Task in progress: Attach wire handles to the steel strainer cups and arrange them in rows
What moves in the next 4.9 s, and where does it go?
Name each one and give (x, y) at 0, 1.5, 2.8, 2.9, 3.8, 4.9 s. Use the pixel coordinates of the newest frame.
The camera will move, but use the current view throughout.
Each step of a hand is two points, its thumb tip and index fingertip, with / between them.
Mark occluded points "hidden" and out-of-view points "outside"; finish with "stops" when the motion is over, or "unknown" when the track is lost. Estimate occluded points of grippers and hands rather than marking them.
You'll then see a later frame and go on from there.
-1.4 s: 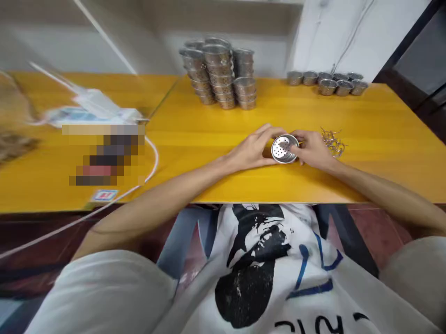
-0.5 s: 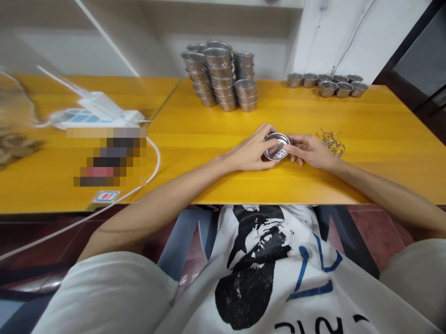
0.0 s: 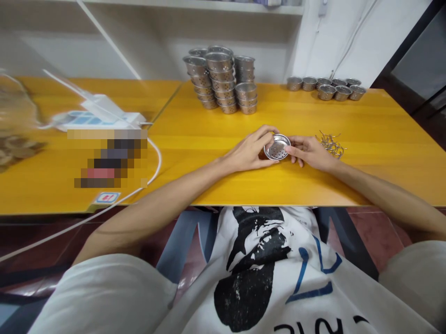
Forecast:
perforated steel strainer cup: (277, 148) (309, 92) stops
perforated steel strainer cup: (246, 91) (246, 91) (246, 91) (245, 90) (259, 86) (272, 147)
left hand: (278, 161)/(271, 149) (268, 149)/(274, 129) (268, 150)/(276, 130) (268, 150)/(275, 130) (264, 139)/(264, 116) (275, 162)/(277, 133)
right hand: (283, 149)/(278, 148) (307, 94)/(303, 99) (254, 99)/(250, 92) (254, 97)/(251, 93) (260, 92)/(267, 93) (340, 134)/(333, 135)

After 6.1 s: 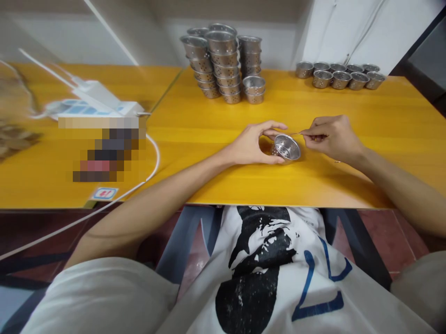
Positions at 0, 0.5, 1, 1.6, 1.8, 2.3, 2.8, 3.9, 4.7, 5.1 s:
perforated steel strainer cup: (286, 148) (286, 149) (284, 151) (286, 151) (285, 151) (285, 151) (284, 149) (284, 151) (295, 149) (296, 150)
curved wire handle: (294, 134) (288, 138) (288, 149) (292, 150) (292, 150) (290, 152) (286, 151) (287, 152) hidden hidden
left hand: (285, 164)/(287, 130) (285, 165)/(290, 147) (286, 168)/(290, 149) (283, 167)/(291, 147) (283, 167)/(291, 148) (283, 167)/(292, 146) (283, 166)/(290, 146) (286, 167)/(288, 146) (293, 165)/(298, 130) (293, 166)/(301, 134)
right hand: (303, 135)/(301, 144) (291, 138)/(288, 139) (289, 163)/(290, 155) (295, 170)/(297, 159) (292, 163)/(296, 156) (291, 161)/(292, 163) (284, 162)/(288, 165) (284, 161)/(288, 160) (283, 152)/(294, 133) (281, 152)/(295, 136)

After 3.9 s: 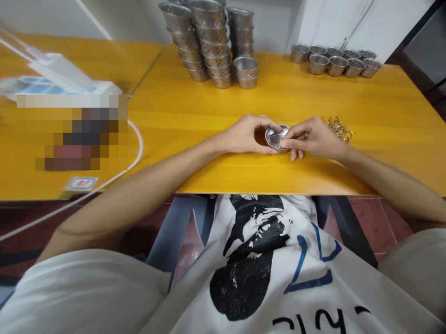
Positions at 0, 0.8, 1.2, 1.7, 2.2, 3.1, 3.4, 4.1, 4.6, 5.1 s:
perforated steel strainer cup: (277, 138) (289, 136) (290, 137) (289, 135) (289, 135) (289, 134) (289, 135) (301, 89) (297, 65) (297, 63)
left hand: (278, 156)/(281, 134) (286, 153)/(292, 117) (286, 154)/(294, 121) (286, 153)/(292, 120) (286, 153)/(292, 121) (285, 153)/(292, 120) (284, 153)/(292, 120) (276, 140)/(278, 101) (275, 138)/(280, 110) (275, 137)/(281, 110)
right hand: (276, 148)/(281, 148) (276, 140)/(287, 120) (273, 140)/(288, 123) (277, 133)/(287, 122) (276, 133)/(286, 122) (274, 137)/(287, 124) (276, 136)/(286, 125) (303, 89)/(306, 87) (303, 60)/(304, 63) (284, 65)/(285, 69)

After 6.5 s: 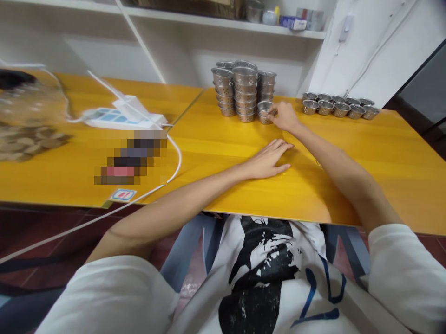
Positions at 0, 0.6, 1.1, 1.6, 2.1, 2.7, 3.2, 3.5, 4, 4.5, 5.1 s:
perforated steel strainer cup: (265, 109) (269, 112) (269, 105) (280, 125) (283, 143) (288, 148) (297, 165) (297, 164) (306, 167) stops
curved wire handle: hidden hidden hidden hidden hidden (317, 158) (311, 155) (307, 150) (302, 154) stops
left hand: (289, 165)/(295, 149) (269, 145)/(274, 141) (277, 138)/(276, 123) (280, 145)/(274, 114) (280, 155)/(283, 133) (288, 161)/(290, 138) (291, 180)/(303, 150) (291, 181)/(302, 152) (302, 181)/(306, 155) (302, 182)/(303, 155) (304, 181)/(305, 163)
right hand: (261, 115)/(265, 116) (271, 117)/(271, 116) (272, 109)/(271, 109) (279, 133)/(285, 133) (322, 134)/(322, 134) (319, 160)/(316, 161) (314, 143)/(314, 145) (309, 146)/(308, 149) (303, 155)/(305, 156) stops

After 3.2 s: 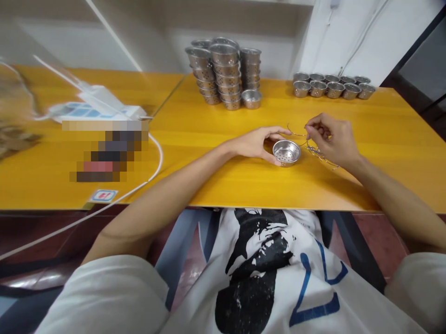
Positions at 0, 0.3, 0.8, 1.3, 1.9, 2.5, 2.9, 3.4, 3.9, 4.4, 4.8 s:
perforated steel strainer cup: (286, 152) (286, 152) (294, 154) (294, 153) (295, 154) (286, 147) (286, 147) (286, 148) (286, 147) (289, 140) (293, 142)
curved wire handle: (302, 141) (298, 136) (293, 141) (294, 140) (295, 141) (290, 148) (290, 149) (289, 150) (289, 150) hidden hidden
left hand: (281, 169)/(294, 137) (281, 170)/(293, 139) (293, 170)/(296, 141) (294, 170)/(293, 142) (295, 169)/(296, 150) (288, 164)/(294, 144) (288, 164)/(287, 145) (287, 165)/(287, 146) (287, 166)/(287, 145) (291, 156)/(284, 135) (295, 153)/(296, 134)
right hand: (304, 128)/(305, 130) (299, 131)/(299, 135) (294, 142)/(297, 143) (291, 141)/(297, 144) (293, 140)/(298, 142) (293, 156)/(287, 152) (291, 156)/(296, 154) (289, 156)/(296, 154) (290, 157)/(294, 156) (292, 143)/(293, 137) (291, 142)/(295, 133)

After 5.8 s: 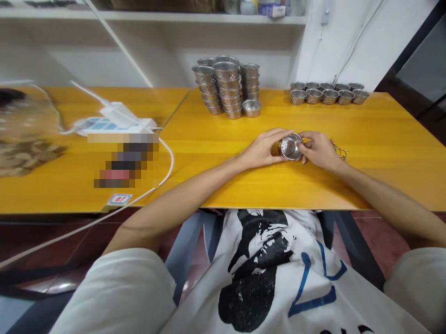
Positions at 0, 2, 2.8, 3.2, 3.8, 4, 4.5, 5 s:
perforated steel strainer cup: (291, 147) hidden (362, 105) stops
perforated steel strainer cup: (252, 108) (250, 108) (278, 140) (279, 146) (282, 152) stops
curved wire handle: (286, 136) (286, 136) (295, 141) (293, 133) (288, 136) (287, 134) (286, 132) (290, 133)
left hand: (292, 161)/(297, 133) (258, 129)/(259, 118) (281, 154)/(280, 129) (277, 162)/(285, 132) (280, 169)/(289, 144) (279, 169)/(289, 142) (283, 169)/(282, 145) (282, 168)/(285, 144)

